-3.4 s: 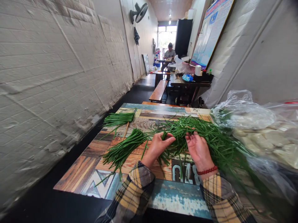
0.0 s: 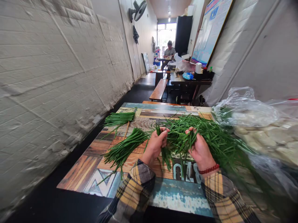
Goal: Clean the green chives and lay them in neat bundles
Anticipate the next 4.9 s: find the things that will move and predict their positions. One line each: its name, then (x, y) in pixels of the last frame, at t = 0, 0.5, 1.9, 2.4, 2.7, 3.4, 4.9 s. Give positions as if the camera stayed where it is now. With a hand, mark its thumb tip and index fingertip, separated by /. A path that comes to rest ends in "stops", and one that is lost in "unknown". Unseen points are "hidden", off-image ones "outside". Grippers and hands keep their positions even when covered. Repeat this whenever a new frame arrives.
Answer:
handful of loose green chives: (189, 141) (183, 142) (187, 135) (184, 137) (181, 139) hidden hidden
left hand: (169, 132)/(169, 132) (172, 133)/(172, 135) (171, 131)/(171, 134) (176, 136)/(175, 135) (178, 139)/(175, 139) (173, 135)/(170, 138) (169, 132)/(170, 135)
right hand: (192, 129)/(191, 130) (187, 131)/(185, 131) (197, 127)/(192, 125) (191, 129)/(186, 128) (185, 131)/(182, 129) (196, 129)/(200, 125) (195, 130)/(190, 128)

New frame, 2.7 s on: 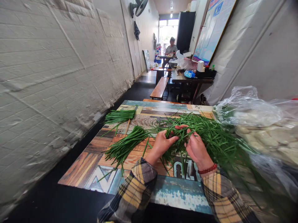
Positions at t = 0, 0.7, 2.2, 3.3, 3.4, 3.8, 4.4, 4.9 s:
small bunch of green chives: (168, 146) (165, 146) (165, 144) (168, 147) (168, 147) (166, 146) (172, 150) (173, 150)
left hand: (179, 137)/(176, 137) (174, 133)/(171, 136) (170, 130)/(171, 133) (176, 133)/(175, 136) (174, 131)/(175, 133) (171, 130)/(173, 134) (183, 141)/(181, 144) (183, 144)/(182, 148)
right hand: (186, 129)/(183, 127) (198, 127)/(201, 123) (197, 128)/(191, 127) (181, 136)/(178, 135) (180, 137)/(177, 136) (178, 140)/(177, 137) (181, 133)/(180, 139) (184, 131)/(179, 130)

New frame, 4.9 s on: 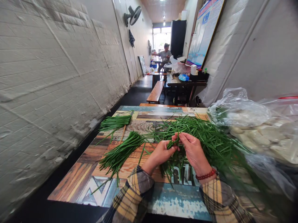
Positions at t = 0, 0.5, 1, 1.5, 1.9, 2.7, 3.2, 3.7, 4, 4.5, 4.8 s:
small bunch of green chives: (169, 155) (167, 154) (165, 152) (155, 142) (146, 138) (157, 152) (164, 179) (162, 174) (165, 170) (160, 156) (159, 153)
left hand: (179, 148)/(178, 153) (177, 140)/(178, 144) (176, 139)/(174, 145) (155, 128)/(156, 131) (143, 126)/(145, 128) (162, 137)/(165, 143) (183, 183)/(179, 189) (178, 166)/(179, 175) (179, 162)/(182, 166) (162, 133)/(167, 136) (162, 133)/(166, 133)
right hand: (179, 135)/(175, 135) (176, 136)/(177, 128) (173, 137)/(171, 130) (166, 144)/(160, 141) (182, 137)/(176, 135) (166, 148)/(161, 141) (153, 151)/(147, 149) unknown

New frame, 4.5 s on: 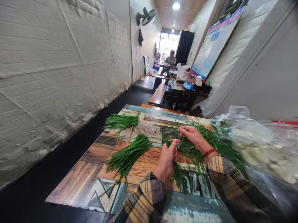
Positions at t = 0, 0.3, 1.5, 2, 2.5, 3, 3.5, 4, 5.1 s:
small bunch of green chives: (174, 162) (173, 159) (175, 154) (174, 157) (173, 157) (172, 158) (173, 158) (176, 160) (173, 156)
left hand: (179, 140)/(180, 143) (179, 140)/(180, 140) (177, 138)/(178, 141) (177, 137)/(176, 141) (176, 136)/(176, 141) (176, 138)/(176, 141) (178, 138)/(177, 140) (187, 144)/(184, 144) (177, 138)/(175, 141)
right hand: (179, 129)/(178, 132) (180, 144)/(182, 151) (196, 166)/(190, 156) (212, 131)/(209, 129) unknown

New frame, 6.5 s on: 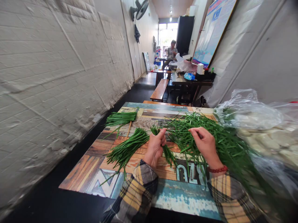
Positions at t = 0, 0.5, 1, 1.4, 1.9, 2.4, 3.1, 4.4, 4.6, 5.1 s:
small bunch of green chives: (164, 146) (170, 150) (167, 149) (162, 141) (166, 145) (167, 149) (166, 147) (170, 148) (166, 145) (168, 146)
left hand: (167, 128)/(163, 133) (185, 141)/(183, 141) (177, 133)/(176, 136) (163, 125)/(162, 129) (170, 129)/(171, 133) (177, 134)/(176, 135) (170, 130)/(169, 134) (177, 134)/(176, 137) (169, 129)/(168, 133) (171, 130)/(171, 132)
right hand: (191, 132)/(188, 132) (183, 134)/(180, 137) (174, 141)/(175, 150) (185, 140)/(181, 144) (194, 132)/(194, 134) (182, 136)/(181, 139) (198, 128)/(196, 128) (180, 139)/(179, 137) (185, 141)/(182, 141) (186, 137)/(185, 137)

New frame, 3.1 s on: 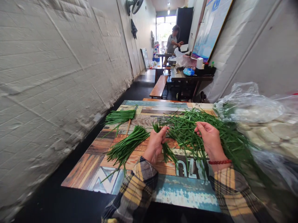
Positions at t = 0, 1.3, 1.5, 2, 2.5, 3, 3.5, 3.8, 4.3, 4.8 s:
small bunch of green chives: (164, 144) (168, 145) (165, 142) (166, 143) (170, 148) (159, 136) (162, 141) (163, 143) stops
left hand: (168, 126)/(168, 131) (175, 130)/(174, 133) (167, 126)/(166, 130) (170, 127)/(170, 129) (180, 133)/(177, 135) (157, 122)/(157, 125) (164, 123)/(164, 126) (166, 124)/(167, 128) stops
right hand: (196, 124)/(195, 124) (179, 135)/(177, 134) (184, 137)/(181, 137) (184, 133)/(183, 133) (177, 137)/(177, 139) (184, 134)/(181, 136) (180, 138)/(178, 138) (183, 131)/(181, 131) (183, 130)/(181, 128) (198, 132)/(197, 125)

